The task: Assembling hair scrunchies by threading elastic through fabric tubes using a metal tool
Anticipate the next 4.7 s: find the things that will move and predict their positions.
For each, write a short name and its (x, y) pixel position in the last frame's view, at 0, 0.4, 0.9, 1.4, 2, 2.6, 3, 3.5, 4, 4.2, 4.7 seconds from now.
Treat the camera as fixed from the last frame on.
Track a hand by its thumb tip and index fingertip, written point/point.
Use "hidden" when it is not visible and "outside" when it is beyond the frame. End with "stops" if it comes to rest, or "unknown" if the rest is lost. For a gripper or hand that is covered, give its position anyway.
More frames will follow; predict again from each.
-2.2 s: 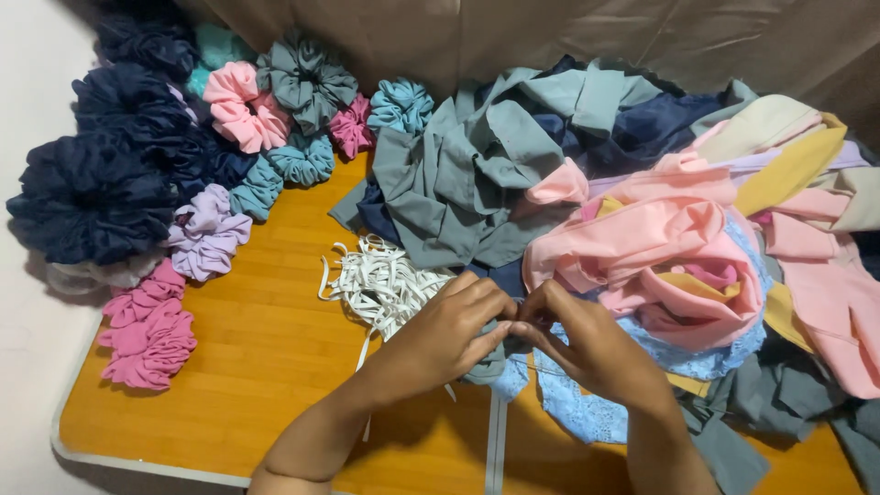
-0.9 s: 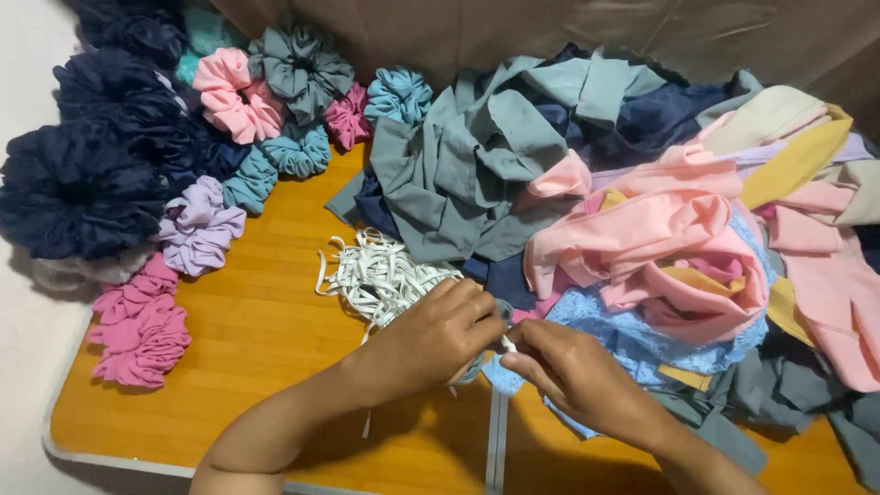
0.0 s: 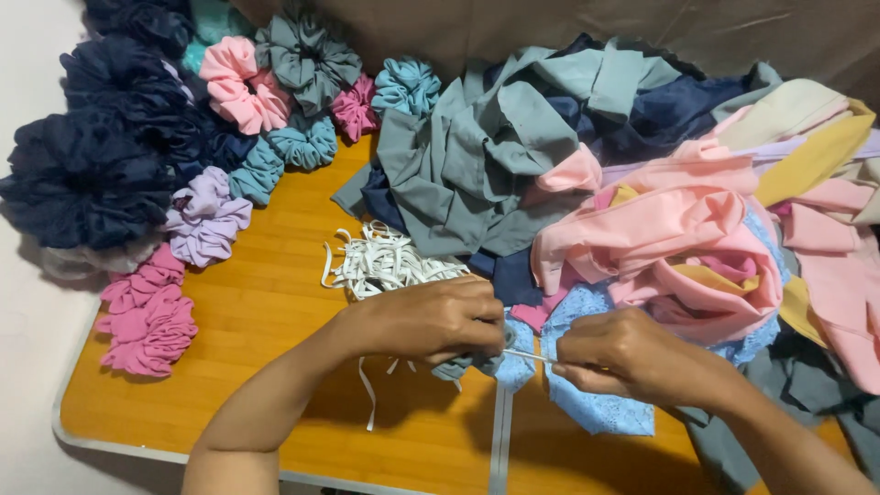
grey-green fabric scrunchie: (474, 352) (527, 277) (531, 253) (545, 261) (533, 265) (529, 267) (495, 250) stops
knotted white elastic band: (529, 356) (538, 267) (506, 244) (513, 250) (520, 257) (528, 233) hidden hidden hidden hidden hidden
left hand: (494, 344)/(492, 347) (519, 269)/(537, 262) (540, 313)/(469, 186) (516, 309)/(516, 254) (495, 249)/(477, 240) (518, 255)/(514, 239) (477, 213)/(477, 213) (482, 212)/(475, 192) (502, 248)/(488, 228) (502, 237)/(493, 234) (490, 228)/(485, 222)
right hand: (555, 369)/(579, 372) (573, 274)/(609, 205) (546, 262)/(577, 193) (560, 239)/(585, 229) (553, 252)/(563, 212) (534, 240)/(546, 239) (513, 260)/(519, 240) (511, 265)/(511, 215) (523, 275)/(522, 243) (529, 259)/(515, 241) (517, 257)/(521, 211)

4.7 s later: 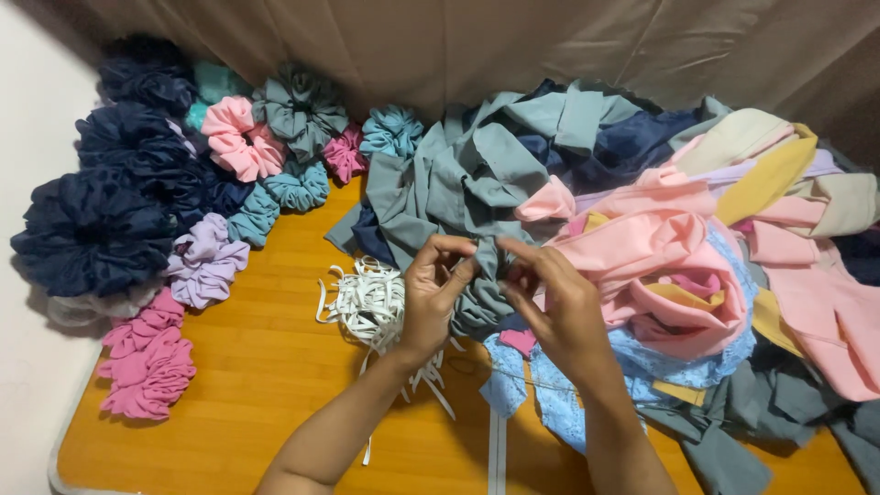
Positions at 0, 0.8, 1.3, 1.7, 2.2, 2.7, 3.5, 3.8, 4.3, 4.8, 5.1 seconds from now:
grey-green fabric scrunchie: (484, 283) (500, 285) (501, 265) (501, 255) (493, 250) (498, 251) (505, 284) (492, 275) (480, 247) (491, 270) (498, 283)
left hand: (474, 257)/(469, 252) (505, 276)/(495, 270) (497, 292)/(496, 280) (488, 279)/(487, 277) (490, 282)/(489, 280) (486, 282)/(486, 293) (496, 279)/(509, 282) (488, 274)/(476, 267) (452, 256)/(454, 261) (474, 281)/(478, 276) (487, 295)/(492, 271)
right hand: (500, 284)/(501, 241) (522, 269)/(525, 267) (522, 264)/(523, 262) (519, 270)/(521, 266) (522, 267)/(520, 263) (514, 267)/(516, 264) (522, 263)/(531, 246) (516, 269)/(535, 238) (495, 280)/(488, 258) (496, 291)/(496, 284) (515, 282)/(515, 275)

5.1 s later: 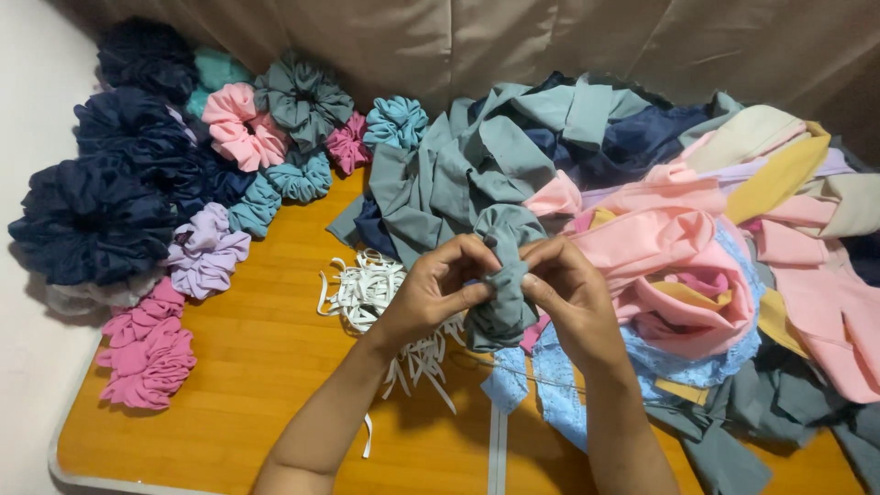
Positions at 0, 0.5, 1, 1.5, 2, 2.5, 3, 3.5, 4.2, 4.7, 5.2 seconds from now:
grey-green fabric scrunchie: (503, 276) (496, 268) (492, 266) (498, 264) (484, 271) (502, 280) (513, 302) (508, 303) (510, 297) (489, 284) (488, 289)
left hand: (493, 289)/(498, 265) (484, 266)/(491, 267) (477, 246)/(479, 238) (495, 288)/(494, 260) (475, 263)/(469, 261) (484, 264)/(469, 243) (489, 278)/(488, 237) (511, 314)/(498, 247) (511, 279)/(493, 233) (494, 266)/(470, 230) (497, 271)/(467, 251)
right hand: (521, 276)/(520, 269) (514, 259)/(512, 252) (506, 256)/(508, 253) (515, 255)/(515, 254) (498, 262)/(494, 255) (505, 279)/(521, 232) (523, 282)/(527, 232) (524, 274)/(525, 238) (523, 272)/(534, 224) (501, 276)/(523, 254) (503, 272)/(521, 259)

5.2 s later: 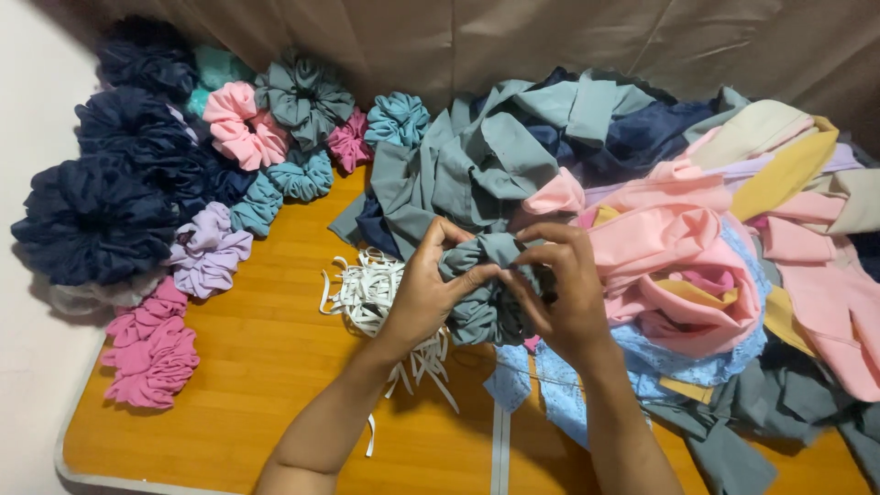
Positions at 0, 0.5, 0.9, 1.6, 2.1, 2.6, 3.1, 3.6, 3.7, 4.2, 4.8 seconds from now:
grey-green fabric scrunchie: (488, 286) (504, 290) (514, 283) (502, 279) (507, 274) (501, 285) (510, 272) (489, 276) (487, 271) (507, 270) (487, 275)
left hand: (497, 268)/(467, 248) (511, 285)/(491, 271) (505, 289)/(501, 259) (473, 242)/(464, 244) (448, 237)/(443, 240) (465, 250)/(457, 247) (453, 246)/(463, 251) (469, 244)/(462, 250) (460, 237)/(460, 245) (425, 241)/(446, 253) (397, 237)/(392, 260)
right hand: (503, 269)/(521, 256) (533, 260)/(536, 256) (556, 244)/(553, 241) (561, 238)/(550, 240) (577, 229)/(570, 229) (561, 231)/(552, 205) (561, 240)/(563, 232) (509, 258)/(550, 199) (477, 282)/(531, 206) (558, 232)/(563, 199) (538, 272)/(535, 214)

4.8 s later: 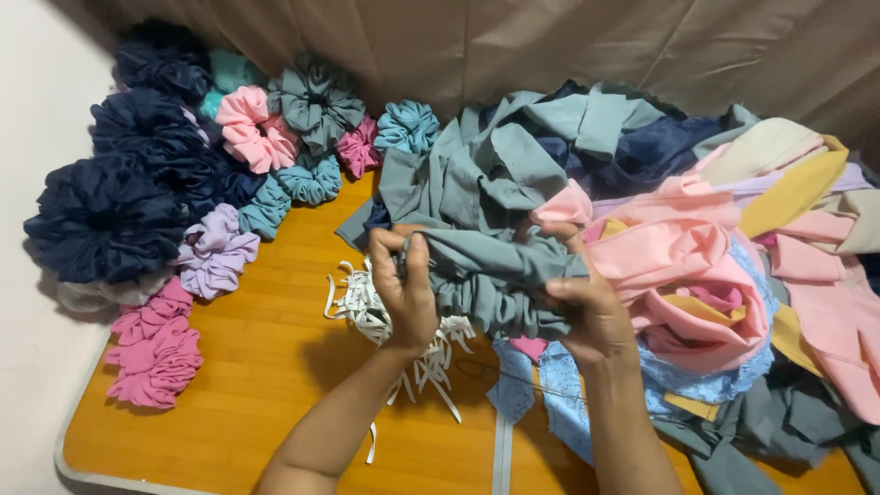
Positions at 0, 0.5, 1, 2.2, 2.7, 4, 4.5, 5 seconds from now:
grey-green fabric scrunchie: (498, 282) (487, 293) (523, 292) (510, 282) (524, 293) (521, 287) (493, 279) (510, 285)
left hand: (409, 242)/(404, 264) (409, 239)/(419, 230) (512, 304)/(468, 269) (450, 233)/(465, 248) (465, 279)/(494, 273) (496, 261)/(495, 261) (444, 239)/(451, 239) (436, 243)/(449, 250)
right hand: (550, 280)/(547, 223) (537, 276)/(530, 292) (563, 256)/(541, 233) (543, 277)/(540, 234) (546, 310)/(536, 252) (527, 289)/(535, 228) (523, 269)/(526, 251) (568, 243)/(532, 255)

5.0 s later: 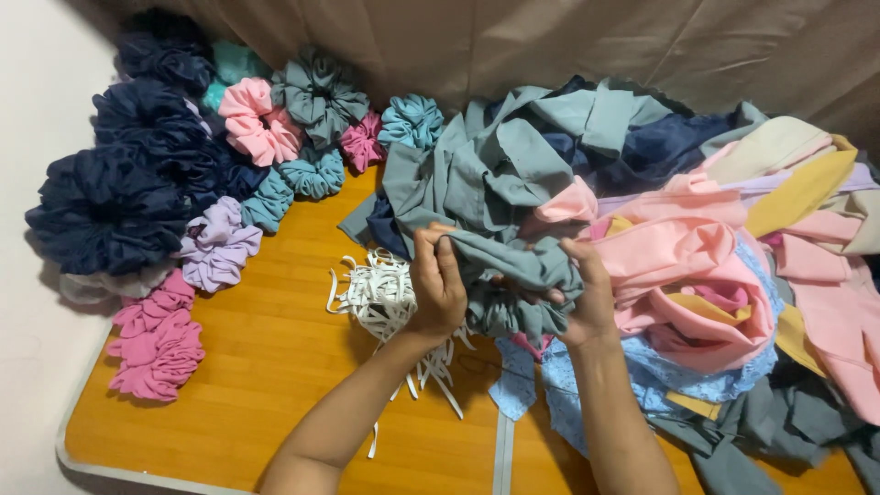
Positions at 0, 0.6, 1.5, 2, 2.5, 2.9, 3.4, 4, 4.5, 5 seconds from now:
grey-green fabric scrunchie: (514, 282) (510, 279) (514, 279) (510, 292) (523, 285) (511, 290) (536, 290) (534, 295) (521, 296) (521, 296)
left hand: (441, 239)/(453, 246) (449, 237)/(458, 235) (465, 232)/(462, 222) (493, 245)/(493, 241) (443, 238)/(466, 254) (440, 242)/(446, 253) (515, 273)/(503, 263) (495, 264)/(502, 247) (467, 241)/(479, 221) (481, 243)/(475, 255)
right hand: (573, 241)/(536, 252) (550, 234)/(542, 246) (517, 288)/(538, 234) (507, 317)/(534, 230) (557, 272)/(534, 224) (534, 273)/(528, 268) (562, 246)/(550, 254) (546, 243)/(541, 257) (536, 252)/(516, 246) (529, 289)/(518, 242)

